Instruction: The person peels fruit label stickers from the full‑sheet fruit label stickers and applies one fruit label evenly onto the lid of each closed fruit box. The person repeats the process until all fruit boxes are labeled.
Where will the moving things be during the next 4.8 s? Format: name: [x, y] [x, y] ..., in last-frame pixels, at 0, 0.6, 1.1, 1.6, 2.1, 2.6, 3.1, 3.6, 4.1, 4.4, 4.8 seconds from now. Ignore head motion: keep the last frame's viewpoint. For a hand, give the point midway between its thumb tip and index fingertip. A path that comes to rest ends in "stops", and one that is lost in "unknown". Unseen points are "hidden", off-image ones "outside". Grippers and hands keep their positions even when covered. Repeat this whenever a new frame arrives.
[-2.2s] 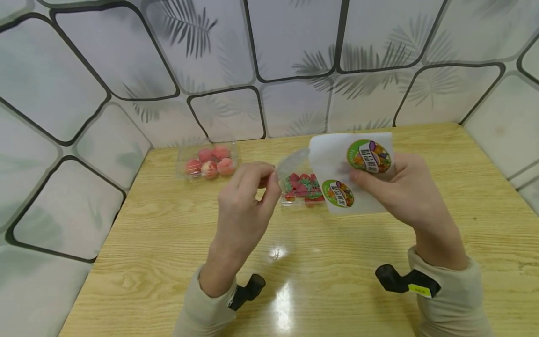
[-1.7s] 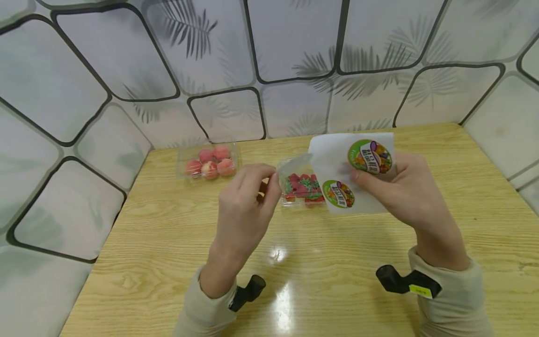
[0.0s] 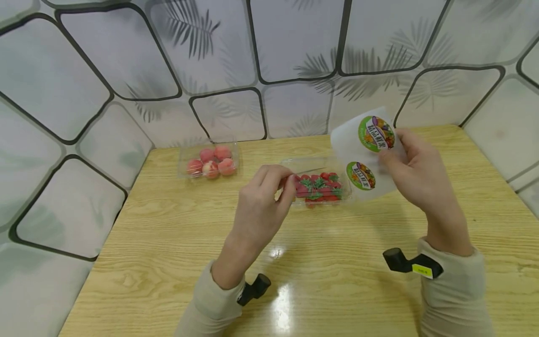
white sheet of fruit label stickers: [368, 154] [400, 157] [403, 173] [405, 181] [404, 181] [403, 178] [403, 176] [400, 177] [400, 175] [400, 174] [405, 174]
right hand: [379, 143] [416, 136] [412, 153] [426, 165] [417, 171] [415, 172] [413, 175] [409, 177] [407, 175] [404, 173] [393, 160]

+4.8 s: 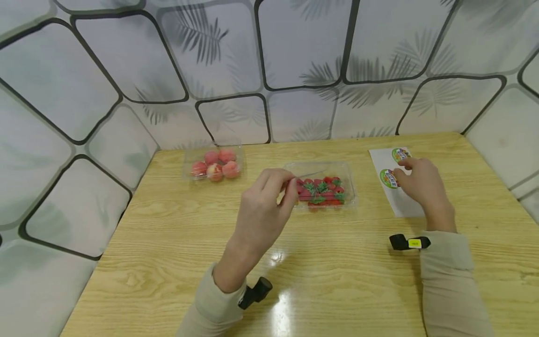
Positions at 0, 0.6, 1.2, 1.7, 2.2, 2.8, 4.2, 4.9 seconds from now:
oval fruit label sticker: [312, 173] [309, 175] [326, 185] [341, 205] [323, 195] [318, 178] stops
left hand: [295, 182] [294, 182] [306, 186] [326, 196] [314, 186] [304, 181] [299, 168] [303, 169]
right hand: [396, 166] [345, 173] [334, 173] [329, 189] [333, 181] [335, 175] [328, 173] [330, 175]

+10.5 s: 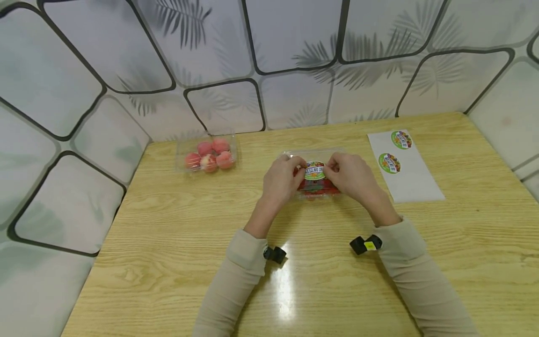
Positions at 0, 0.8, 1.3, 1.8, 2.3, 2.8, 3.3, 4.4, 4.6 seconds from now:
right hand: [326, 170] [325, 164] [308, 172] [308, 174] [313, 171] [315, 167] [327, 163] stops

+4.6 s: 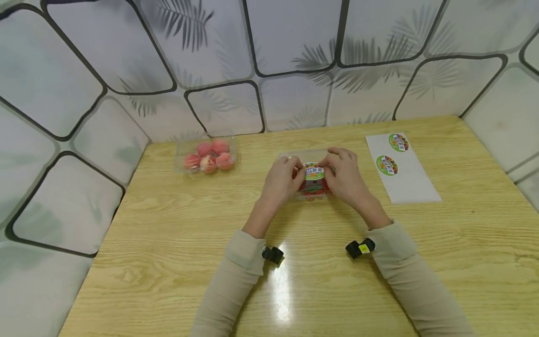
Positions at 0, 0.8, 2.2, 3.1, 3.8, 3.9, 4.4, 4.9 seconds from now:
oval fruit label sticker: [313, 172] [313, 172] [312, 171] [311, 169] [311, 166] [311, 166] [310, 164] [309, 160]
left hand: [303, 171] [301, 170] [286, 167] [285, 167] [286, 164] [285, 164] [285, 162] [284, 158]
right hand: [323, 166] [326, 166] [335, 160] [337, 161] [337, 159] [337, 158] [336, 157] [335, 153]

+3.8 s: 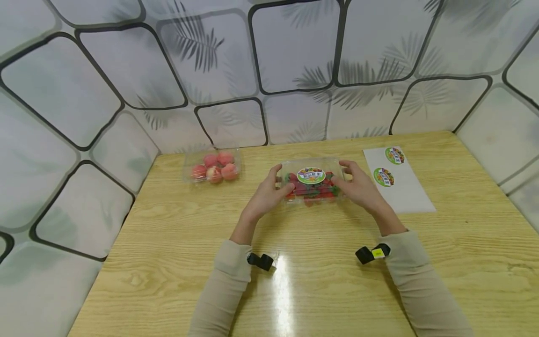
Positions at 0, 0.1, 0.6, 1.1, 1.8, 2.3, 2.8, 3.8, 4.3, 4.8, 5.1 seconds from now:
oval fruit label sticker: [311, 175] [311, 175] [310, 173] [309, 170] [308, 153] [307, 149] stops
clear plastic box of strawberries: [311, 183] [311, 183] [310, 181] [309, 177] [308, 162] [307, 157] stops
left hand: [287, 174] [287, 173] [286, 171] [286, 168] [287, 157] [286, 154] [286, 153] [283, 163] [289, 168] [264, 162] [222, 156]
right hand: [336, 169] [336, 168] [334, 168] [333, 163] [333, 151] [329, 152] [327, 152] [340, 161] [333, 171] [330, 179] [328, 181]

